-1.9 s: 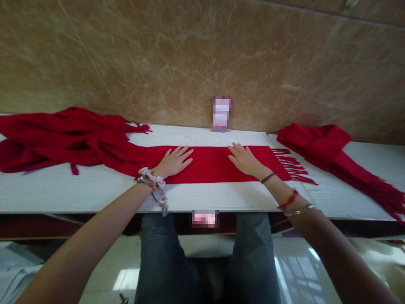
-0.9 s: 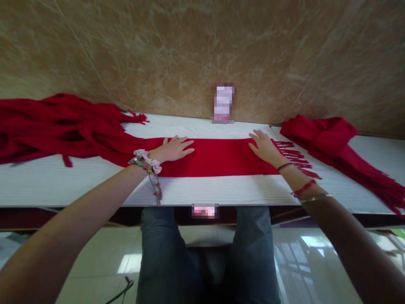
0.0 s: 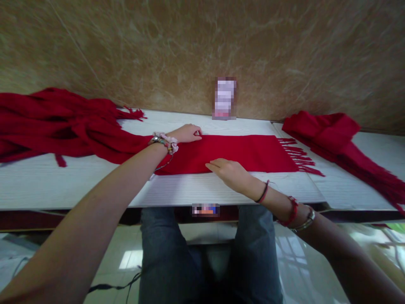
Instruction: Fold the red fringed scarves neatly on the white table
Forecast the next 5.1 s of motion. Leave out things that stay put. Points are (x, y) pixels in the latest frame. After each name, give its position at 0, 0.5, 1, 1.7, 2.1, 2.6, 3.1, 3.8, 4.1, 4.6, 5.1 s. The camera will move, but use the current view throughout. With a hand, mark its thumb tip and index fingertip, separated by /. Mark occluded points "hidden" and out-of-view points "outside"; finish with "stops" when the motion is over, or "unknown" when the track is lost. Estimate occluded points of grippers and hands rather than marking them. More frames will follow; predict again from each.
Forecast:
red fringed scarf: (174, 157) (182, 155) (209, 131) (226, 141) (218, 141) (213, 142) (209, 146) (199, 145) (200, 147) stops
left hand: (200, 139)/(200, 136) (202, 134)/(205, 133) (229, 105)/(231, 104) (272, 138)/(273, 130) (242, 161)/(249, 158) (233, 161)/(239, 163) (224, 159)/(238, 156) (244, 133)/(242, 132) (242, 132)/(245, 125) (253, 152)/(245, 138) (257, 168)/(252, 149)
right hand: (216, 171)/(206, 169) (215, 169)/(213, 172) (251, 147)/(241, 143) (297, 165)/(286, 156) (287, 165)/(275, 160) (276, 138)/(272, 134) (270, 134)/(268, 127) (270, 153)/(262, 146) (269, 150)/(264, 142) (258, 144)/(256, 136) (261, 144)/(256, 135)

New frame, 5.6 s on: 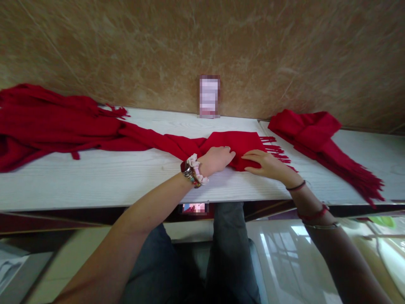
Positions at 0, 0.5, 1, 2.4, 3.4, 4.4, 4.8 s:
left hand: (224, 159)/(230, 157) (226, 157)/(228, 158) (225, 156)/(226, 157) (229, 159)/(232, 159) (229, 169)/(240, 170) (236, 161)/(229, 140) (236, 161)/(229, 141)
right hand: (245, 167)/(239, 159) (248, 163)/(241, 159) (254, 159)/(250, 160) (260, 162)/(250, 157) (259, 169)/(251, 169) (239, 143)/(235, 136) (245, 138)/(244, 129)

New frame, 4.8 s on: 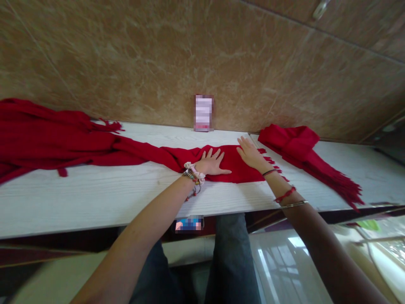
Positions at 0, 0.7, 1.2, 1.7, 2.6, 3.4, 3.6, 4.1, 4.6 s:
red fringed scarf: (177, 158) (177, 156) (174, 156) (177, 157) (175, 163) (184, 166) (184, 164) (180, 170) (183, 163)
left hand: (232, 172)/(223, 153) (156, 150)/(158, 144) (137, 149)/(151, 147) (130, 150)/(142, 143) (117, 180)/(116, 184) (183, 160)/(186, 159) (165, 161)/(171, 160) (155, 170)/(165, 166) (142, 146)/(147, 145)
right hand: (238, 149)/(237, 141) (239, 154)/(236, 147) (238, 154)/(236, 148) (199, 162)/(195, 152) (201, 167)/(188, 155) (213, 172)/(210, 160) (211, 170)/(210, 166) (214, 161)/(210, 163) (238, 162)/(232, 154)

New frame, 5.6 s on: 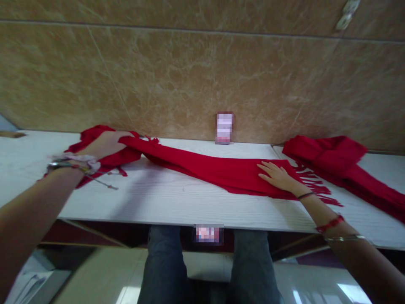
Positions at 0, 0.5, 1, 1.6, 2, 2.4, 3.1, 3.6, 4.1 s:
red fringed scarf: (196, 165) (196, 171) (197, 172) (196, 172) (197, 174) (202, 173) (205, 168) stops
left hand: (129, 143)/(135, 140) (128, 148)/(131, 146) (161, 166)/(169, 164) (173, 165)/(178, 164) (175, 182)/(179, 178) (194, 184)/(198, 180) (201, 173)/(207, 174) (207, 179)/(209, 173) (213, 182)/(211, 176)
right hand: (260, 175)/(256, 166) (261, 175)/(257, 166) (224, 183)/(217, 176) (219, 171)/(212, 171) (220, 189)/(215, 189) (230, 189)/(219, 187) (235, 182)/(222, 175) (235, 178)/(229, 175) (231, 180)/(231, 181)

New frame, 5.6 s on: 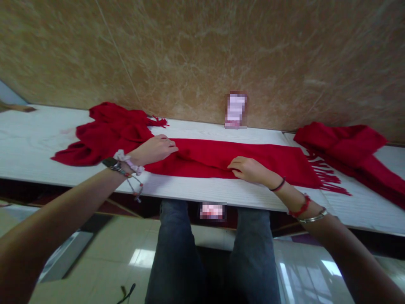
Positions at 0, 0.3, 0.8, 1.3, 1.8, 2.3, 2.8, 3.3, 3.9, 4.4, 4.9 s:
red fringed scarf: (201, 158) (202, 158) (200, 160) (202, 160) (203, 158) (205, 154) (206, 154) (206, 153) (208, 153) (207, 156) (204, 157)
left hand: (172, 151)/(178, 151) (157, 151)/(164, 150) (156, 157)/(161, 157) (188, 178)/(194, 168) (204, 173)/(213, 166) (215, 168)/(219, 163) (213, 164)/(218, 161) (213, 163)/(219, 160) (212, 162)/(214, 163) (211, 169)/(214, 169) (200, 166)/(211, 163)
right hand: (232, 170)/(227, 171) (238, 169)/(230, 169) (238, 174)/(234, 176) (237, 177)/(233, 179) (235, 181)/(231, 178) (241, 172)/(233, 171) (243, 168)/(237, 165) (242, 164)/(238, 164) (246, 167)/(240, 167) (251, 171)/(241, 168) (252, 177)/(240, 171)

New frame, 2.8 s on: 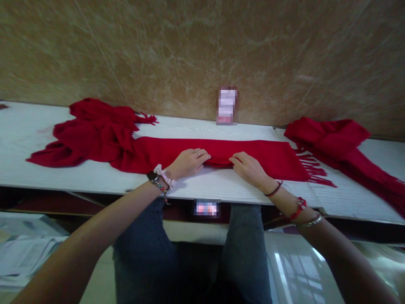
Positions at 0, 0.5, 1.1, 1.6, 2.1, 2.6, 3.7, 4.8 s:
left hand: (203, 162)/(209, 158) (204, 160)/(210, 157) (203, 159)/(205, 160) (202, 166)/(205, 166) (190, 164)/(202, 160) (181, 173)/(205, 166) unknown
right hand: (234, 164)/(228, 162) (233, 160)/(229, 160) (237, 163)/(232, 164) (242, 167)/(232, 164) (243, 173)/(231, 167) (237, 179)/(230, 167) (223, 150)/(225, 142) (218, 170)/(212, 162)

